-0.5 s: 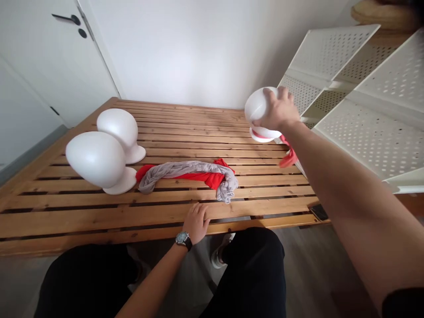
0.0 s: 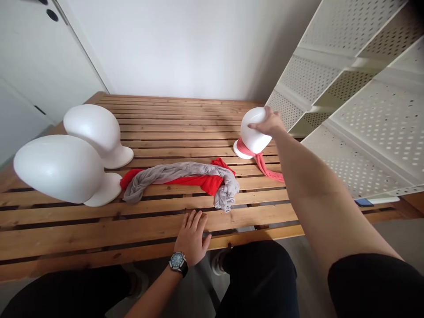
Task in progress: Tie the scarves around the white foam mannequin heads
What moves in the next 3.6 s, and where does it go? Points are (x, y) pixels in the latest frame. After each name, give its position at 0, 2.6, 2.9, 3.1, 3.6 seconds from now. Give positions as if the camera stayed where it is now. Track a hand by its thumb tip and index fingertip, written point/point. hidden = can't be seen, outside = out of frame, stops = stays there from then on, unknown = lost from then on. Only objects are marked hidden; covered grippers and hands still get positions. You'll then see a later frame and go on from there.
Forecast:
white foam mannequin head: (65, 170) hidden (170, 192) stops
gray scarf: (189, 171) (189, 171) (189, 171) (189, 171) (208, 172)
right hand: (250, 125)/(268, 108) (229, 259)/(227, 248) stops

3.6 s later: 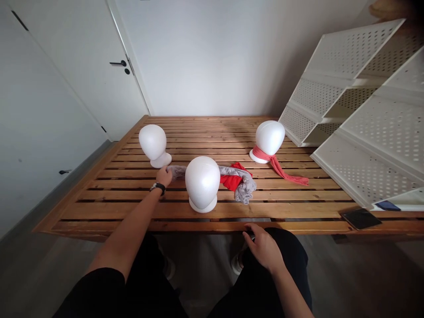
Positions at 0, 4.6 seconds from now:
gray scarf: (229, 172) (196, 222)
left hand: (173, 169)/(170, 172) (191, 214)/(192, 214)
right hand: (247, 232)/(245, 226) (220, 215)/(220, 216)

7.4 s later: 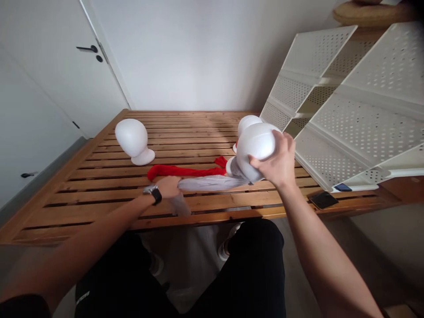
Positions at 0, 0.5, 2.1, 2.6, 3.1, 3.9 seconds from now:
white foam mannequin head: (254, 154) (266, 145) (263, 151) stops
white foam mannequin head: (133, 140) (133, 140) hidden (128, 136) (177, 175) (183, 176)
gray scarf: (212, 183) (239, 152) (240, 163) stops
left hand: (181, 190)/(182, 188) (226, 137)/(223, 135) unknown
right hand: (249, 159)/(273, 131) (261, 148)/(279, 129) (225, 207)/(228, 192) (227, 202)/(229, 191) (225, 207)/(226, 198) (227, 210)/(229, 201)

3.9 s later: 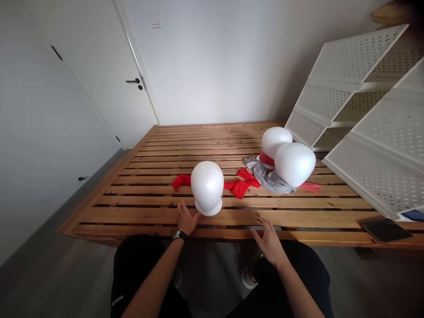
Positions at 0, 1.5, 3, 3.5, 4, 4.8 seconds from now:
bright red scarf: (232, 185) (260, 148) (232, 198) (229, 212) (224, 213) (198, 223)
left hand: (198, 210)/(184, 199) (302, 77)/(291, 76) (177, 196)/(183, 196) (216, 219)/(218, 213) (209, 212)/(211, 209) (176, 214)/(175, 214)
right hand: (254, 227)/(255, 218) (289, 179)/(330, 143) (230, 196)/(232, 200) (208, 221)/(212, 212) (224, 222)/(222, 221) (234, 219)/(231, 218)

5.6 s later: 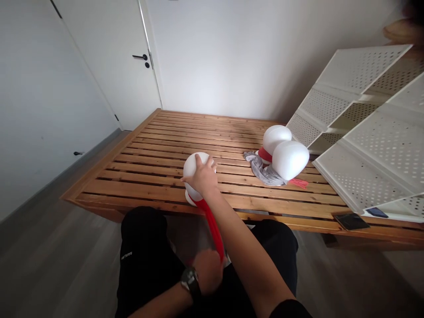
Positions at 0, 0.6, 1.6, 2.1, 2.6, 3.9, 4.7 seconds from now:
white foam mannequin head: (198, 177) (203, 177) (303, 181) (304, 185) (300, 185) (303, 188) (303, 188)
bright red scarf: (193, 209) (189, 215) (250, 191) (267, 187) (267, 185) (263, 187) (263, 187)
right hand: (180, 179)/(196, 154) (195, 182)/(205, 155) (301, 188)/(325, 162) (302, 190)/(319, 167) (303, 186)/(327, 164) (229, 222)/(230, 195) (230, 223)/(230, 195)

